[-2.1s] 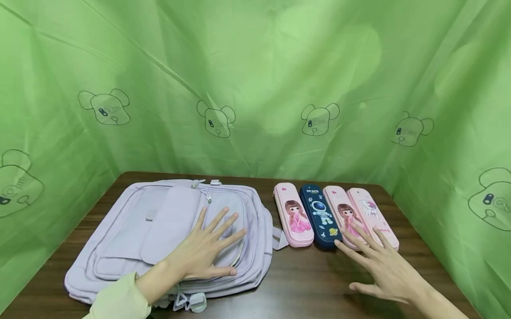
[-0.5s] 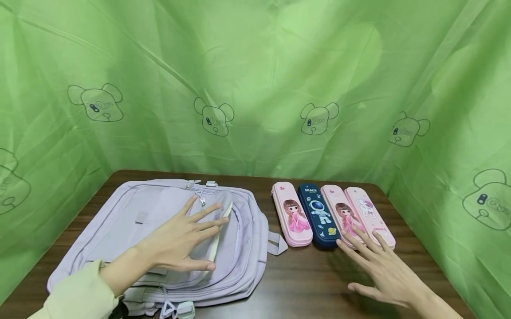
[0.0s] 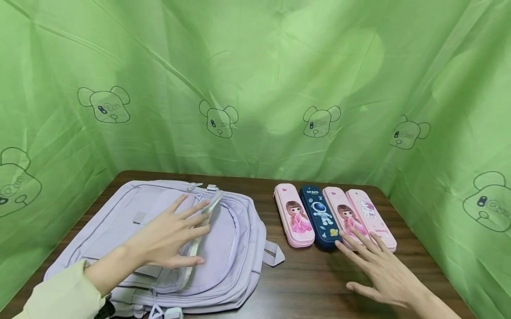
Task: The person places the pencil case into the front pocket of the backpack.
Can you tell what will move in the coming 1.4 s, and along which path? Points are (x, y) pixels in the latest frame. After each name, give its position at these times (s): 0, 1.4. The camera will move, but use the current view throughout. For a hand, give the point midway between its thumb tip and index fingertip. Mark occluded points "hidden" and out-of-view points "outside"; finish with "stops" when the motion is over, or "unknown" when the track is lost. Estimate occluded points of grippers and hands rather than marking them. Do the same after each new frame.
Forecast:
left hand: (205, 245) (141, 243)
right hand: (343, 268) (330, 259)

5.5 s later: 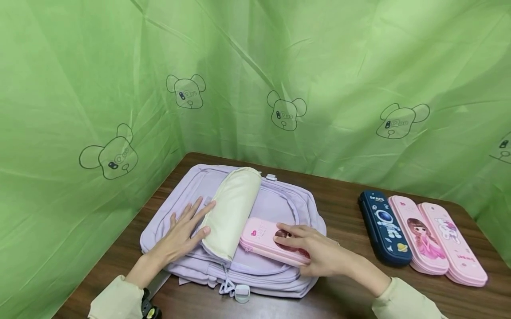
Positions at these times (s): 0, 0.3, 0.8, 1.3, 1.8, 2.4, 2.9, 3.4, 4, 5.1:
pink princess pencil case: (278, 242) (271, 243) (265, 248) (267, 246) (257, 245) (255, 245) (250, 244) (250, 245) (257, 250) (257, 250)
right hand: (287, 256) (282, 259) (272, 255) (285, 253) (259, 249) (268, 247) (259, 244) (262, 243) (265, 243) (380, 230)

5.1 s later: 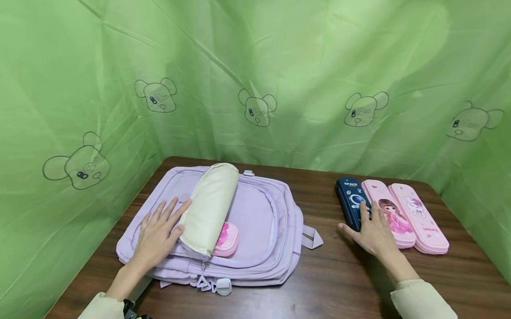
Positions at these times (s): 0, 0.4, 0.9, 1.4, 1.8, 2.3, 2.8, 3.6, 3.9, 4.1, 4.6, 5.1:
lavender backpack: (212, 223) (211, 223) (212, 225) (213, 225) (213, 226) (221, 228) stops
navy astronaut pencil case: (354, 205) (352, 206) (347, 206) (340, 192) (310, 196) (284, 216) (269, 216) (253, 215) (254, 215) (254, 214) (247, 211) (243, 211)
right hand: (353, 214) (351, 218) (351, 220) (344, 205) (319, 210) (300, 229) (285, 232) (274, 226) (282, 225) (276, 224) (256, 217) (243, 215)

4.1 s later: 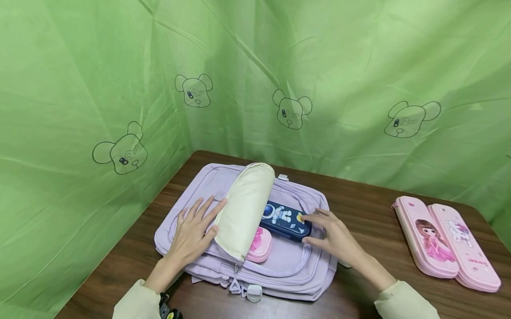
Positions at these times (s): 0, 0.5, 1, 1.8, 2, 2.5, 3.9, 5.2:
navy astronaut pencil case: (281, 219) (274, 215) (269, 213) (273, 218) stops
pink princess pencil case: (427, 236) (427, 236) (427, 236) (427, 236) (416, 228) (393, 226) (303, 207) (273, 250)
left hand: (218, 215) (219, 215) (219, 215) (217, 215) (217, 215) (217, 214) (211, 207) (210, 209)
right hand: (302, 231) (281, 221) (268, 218) (340, 208) (406, 224) (396, 237) (310, 219) (279, 268)

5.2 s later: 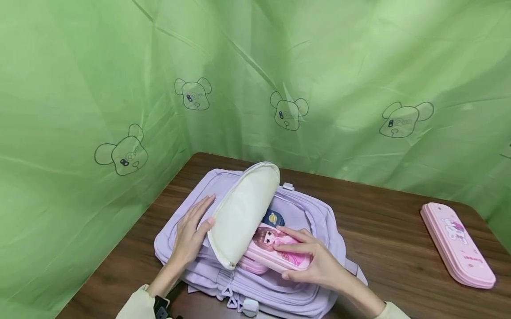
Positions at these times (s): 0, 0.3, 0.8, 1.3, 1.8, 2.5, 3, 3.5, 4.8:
pink princess pencil case: (271, 248) (274, 247) (274, 246) (263, 244) stops
pink bunny pencil case: (457, 243) (457, 243) (457, 243) (457, 243) (457, 243) (455, 240) (455, 239) (445, 219) (305, 224)
right hand: (278, 265) (296, 259) (294, 256) (269, 249) (290, 239) (461, 240) (464, 257) (454, 232) (325, 237)

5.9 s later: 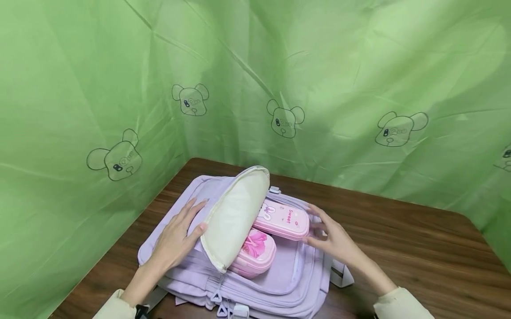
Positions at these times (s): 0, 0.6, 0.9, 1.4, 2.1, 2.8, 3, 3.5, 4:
pink bunny pencil case: (278, 219) (276, 222) (273, 220) (271, 217) (268, 217) stops
right hand: (304, 224) (298, 232) (286, 228) (291, 238) (287, 242) (280, 246) (290, 241) (346, 247) (359, 260)

